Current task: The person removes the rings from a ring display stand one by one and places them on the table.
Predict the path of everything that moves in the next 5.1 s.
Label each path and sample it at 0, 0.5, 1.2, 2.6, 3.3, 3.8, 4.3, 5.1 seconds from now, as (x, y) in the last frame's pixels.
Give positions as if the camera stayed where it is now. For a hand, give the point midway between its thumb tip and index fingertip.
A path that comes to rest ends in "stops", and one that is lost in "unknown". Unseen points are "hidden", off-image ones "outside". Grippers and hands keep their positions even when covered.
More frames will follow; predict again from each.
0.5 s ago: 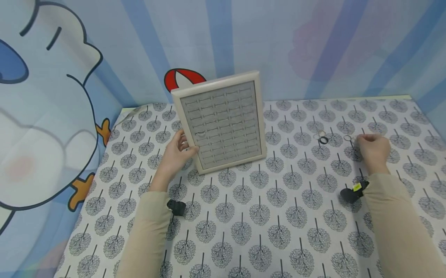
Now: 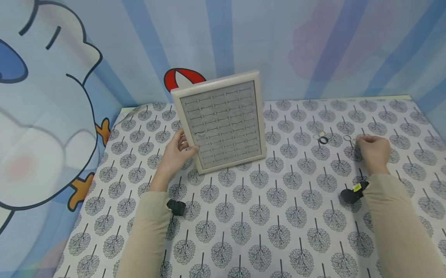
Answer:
thin silver ring: (201, 133) (201, 133) (201, 133) (201, 133) (200, 134) (200, 134) (200, 135) (242, 109)
right hand: (349, 139) (348, 140) (334, 110) (211, 130) (201, 135) (202, 135) (203, 135) (242, 111)

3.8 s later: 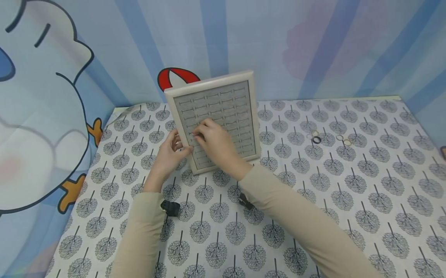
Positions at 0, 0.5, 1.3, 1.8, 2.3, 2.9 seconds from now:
thin silver ring: (194, 134) (194, 135) (236, 109) (286, 113) (330, 126) (336, 142)
right hand: (196, 135) (197, 135) (236, 111) (282, 114) (320, 125) (330, 140)

